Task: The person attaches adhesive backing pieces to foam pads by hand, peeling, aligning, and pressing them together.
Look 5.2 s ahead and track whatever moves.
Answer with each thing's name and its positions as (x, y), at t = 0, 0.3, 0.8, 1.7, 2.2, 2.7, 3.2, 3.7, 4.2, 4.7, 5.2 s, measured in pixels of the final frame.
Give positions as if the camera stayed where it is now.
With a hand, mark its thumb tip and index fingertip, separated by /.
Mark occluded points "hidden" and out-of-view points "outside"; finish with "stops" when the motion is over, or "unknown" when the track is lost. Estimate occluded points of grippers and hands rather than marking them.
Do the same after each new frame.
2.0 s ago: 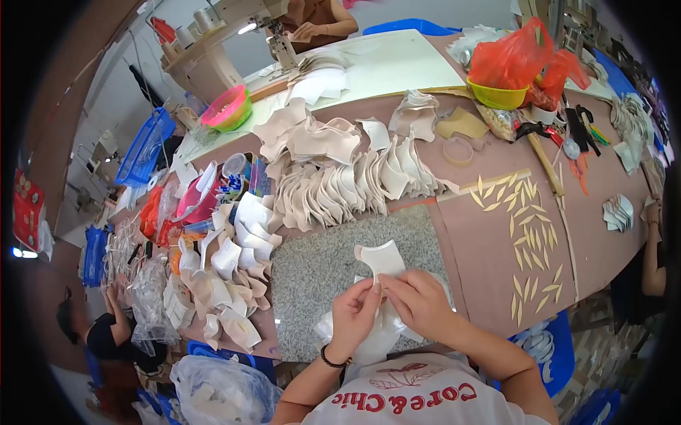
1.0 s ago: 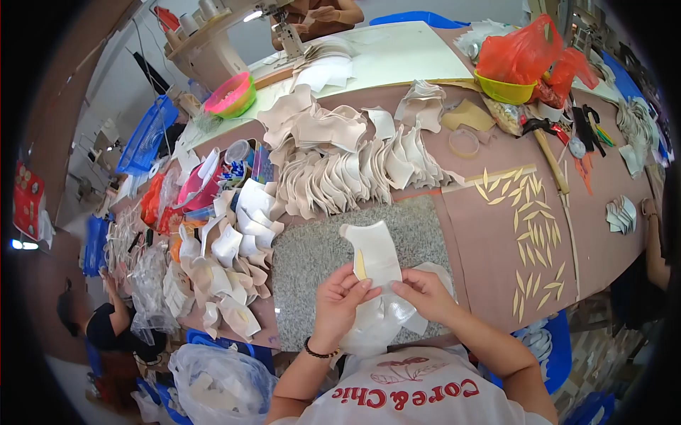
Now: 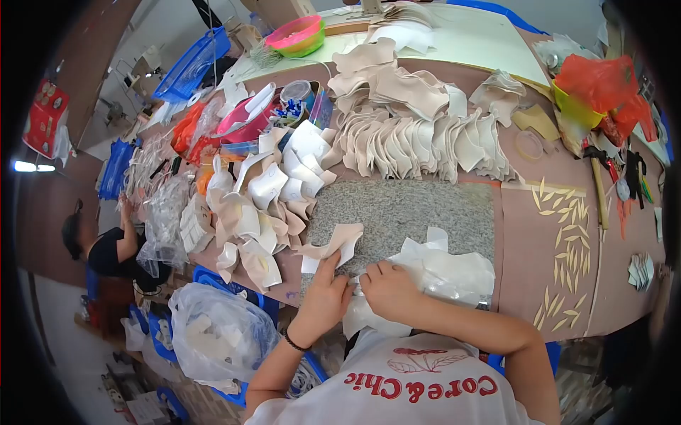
beige and white curved foam pad: (334, 245) (333, 244) (341, 242) (452, 224) (430, 223) (452, 217) (445, 218) (443, 214) (436, 210) (444, 217) (443, 219)
white adhesive backing piece: hidden hidden hidden (461, 257) (450, 262) (463, 241) (455, 239) (453, 232) (447, 229) (446, 232) (446, 226)
left hand: (351, 291)/(346, 281) (358, 289)/(355, 276) (360, 289)/(356, 284) (453, 269)/(453, 256) (419, 252)/(417, 229) (441, 255)/(446, 228) (434, 257)/(440, 231) (433, 252)/(439, 225) (434, 247)/(435, 223) (431, 248)/(435, 227) (438, 250)/(429, 217)
right hand: (371, 293)/(373, 285) (360, 294)/(363, 279) (421, 268)/(416, 266) (458, 281)/(452, 269) (450, 283)/(452, 271) (463, 264)/(464, 259) (456, 260)/(458, 253) (451, 254)/(455, 249) (453, 255)/(458, 246) (451, 255)/(457, 253) (448, 250)/(461, 249)

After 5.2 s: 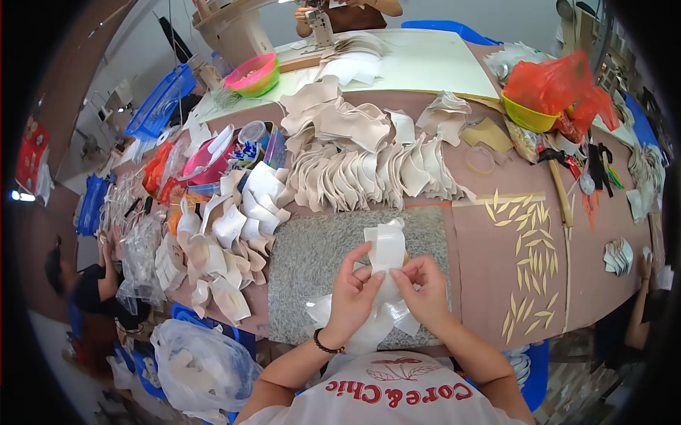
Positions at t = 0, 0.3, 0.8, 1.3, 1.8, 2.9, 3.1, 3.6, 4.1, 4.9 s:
beige and white curved foam pad: (385, 246) (388, 266) (370, 301) (363, 266) (358, 274) (361, 266) (360, 264) (370, 265) stops
white adhesive backing piece: (388, 253) (395, 266) (370, 304) (372, 268) (369, 276) (368, 266) (366, 264) (376, 267) (374, 270) (380, 272)
left hand: (381, 276)/(371, 246) (377, 279)/(372, 251) (367, 318)/(378, 265) (345, 280)/(354, 251) (340, 301)/(354, 266) (379, 291)/(374, 264) (377, 283)/(372, 262) (379, 278)/(369, 265) (376, 272)/(366, 260) (380, 270)/(370, 258)
right hand: (394, 275)/(407, 273) (397, 267)/(423, 238) (404, 314)/(414, 303) (398, 288)/(392, 289) (394, 293)/(392, 294) (390, 303)/(396, 300) (389, 296)/(390, 293) (395, 281)/(400, 287) stops

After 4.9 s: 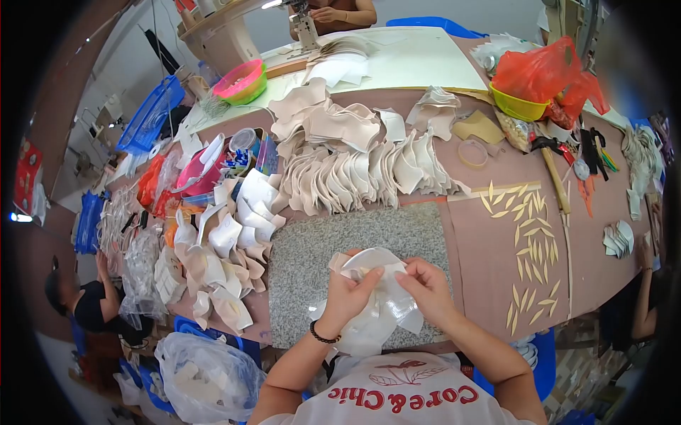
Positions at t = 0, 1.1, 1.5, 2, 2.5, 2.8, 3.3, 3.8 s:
beige and white curved foam pad: (371, 270) (378, 282) (382, 285) (378, 289) (361, 290) (348, 310) (367, 278) (381, 274)
white adhesive backing piece: (379, 272) (392, 281) (396, 287) (389, 276) (366, 290) (354, 311) (367, 278) hidden
left hand: (379, 270)/(368, 258) (370, 289)/(378, 271) (372, 290)/(380, 269) (376, 303)/(383, 277) (360, 278)/(344, 284) (362, 295)/(350, 291) (356, 289)/(358, 263) (375, 284)/(376, 269)
right hand: (397, 278)/(400, 282) (390, 283)/(384, 276) (393, 286)/(392, 283) (396, 278)/(390, 272) (389, 288)/(378, 273) (383, 293)/(372, 270) (389, 286)/(380, 262) (399, 288)/(396, 274)

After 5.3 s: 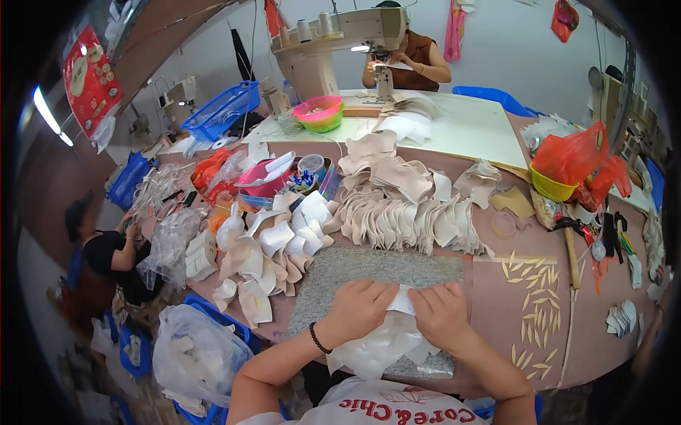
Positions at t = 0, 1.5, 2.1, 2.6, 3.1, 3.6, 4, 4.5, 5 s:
beige and white curved foam pad: (401, 301) (260, 209) (271, 228) stops
white adhesive backing piece: (401, 301) (263, 210) (272, 229) stops
glossy white release sheet: (385, 342) (385, 342) (385, 342) (385, 342) (385, 342) (385, 342) (385, 342) (385, 342) (384, 326)
stack of beige foam pads: (401, 178) (401, 178) (394, 174) (394, 183) (395, 192) (397, 196) (394, 201) (385, 196) (389, 194)
beige and white curved foam pad: hidden hidden hidden hidden hidden hidden hidden (393, 236) (440, 330)
left hand: (382, 307)/(397, 288) (242, 226)/(237, 206) (346, 225)/(340, 205) (382, 188)/(382, 185) (386, 205)/(383, 201) (389, 209)/(385, 209) (382, 225)/(376, 222) (361, 194)/(362, 189) (410, 229)/(416, 219)
right hand: (420, 307)/(413, 294) (393, 289)/(401, 279) (397, 177)/(396, 160) (401, 197)/(402, 194) (399, 214)/(401, 208) (400, 223)/(402, 218) (394, 234)/(396, 230) (408, 259)/(405, 253) (427, 326)/(435, 326)

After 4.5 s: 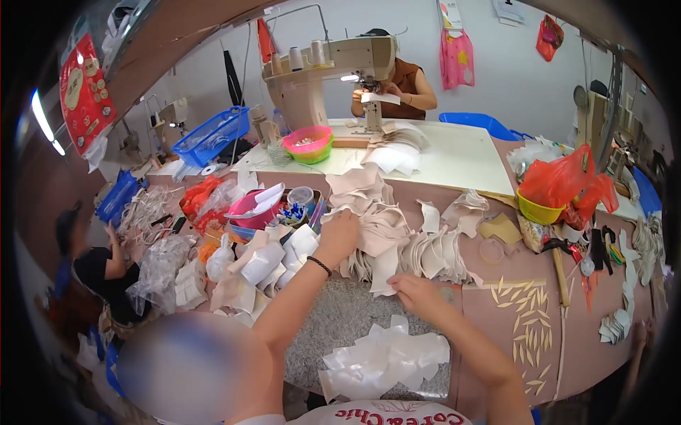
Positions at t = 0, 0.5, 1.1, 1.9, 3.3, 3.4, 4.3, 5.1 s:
glossy white release sheet: (385, 360) (371, 358) (382, 369) stops
beige and white curved foam pad: (384, 271) (433, 359) (429, 385) (401, 303) (415, 301) stops
yellow leaf-shaped strip: hidden hidden (518, 374) (503, 380) (423, 316) (424, 316) (419, 315) (416, 314)
left hand: (352, 229)/(352, 224) (400, 264)/(406, 254) (409, 385)/(414, 381) (392, 331)/(398, 325) (407, 330)/(418, 320) (407, 329)/(418, 319) stops
right hand: (399, 292)/(396, 287) (420, 357)/(428, 356) (448, 389)/(447, 381) (500, 387)/(503, 389) (421, 327)/(425, 324) (422, 326)/(425, 324) (421, 327)/(424, 320) (418, 333)/(417, 315)

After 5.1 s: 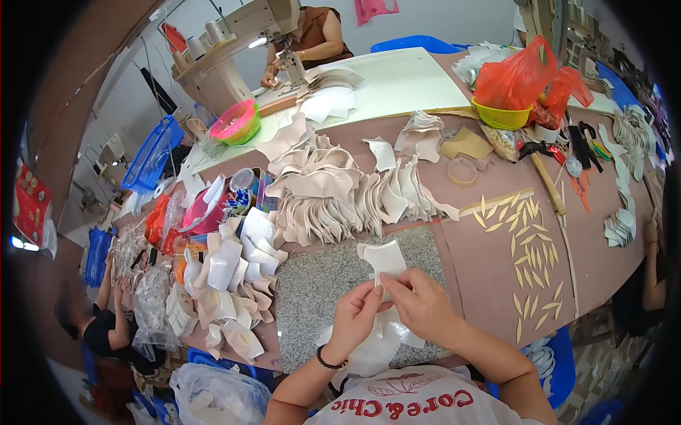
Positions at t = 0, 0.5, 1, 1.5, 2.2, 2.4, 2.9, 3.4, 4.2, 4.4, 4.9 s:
beige and white curved foam pad: (384, 261) (376, 263) (368, 255) (354, 250) (359, 251) (363, 254) (364, 256) (363, 260) (365, 300) (360, 313) (315, 301)
yellow leaf-shaped strip: (379, 282) (373, 283) (368, 276) (354, 271) (359, 271) (359, 272) (359, 272) (347, 274) hidden hidden hidden
left hand: (378, 290)/(390, 281) (375, 299)/(382, 273) (367, 278)/(377, 272) (350, 271)/(362, 267) (354, 273)/(365, 268) (357, 276)/(365, 268) (363, 280)/(369, 268) (365, 289)/(363, 265) (328, 300)/(319, 282) (350, 329)/(349, 313) (298, 329)/(287, 321)
right hand: (394, 297)/(386, 277) (392, 295)/(387, 277) (384, 293)/(389, 288) (376, 289)/(380, 285) (375, 291)/(378, 287) (376, 293)/(378, 291) (377, 291)/(379, 289) (388, 272)/(391, 267) (387, 305)/(382, 295) (373, 310)/(367, 300) (339, 301)/(337, 303)

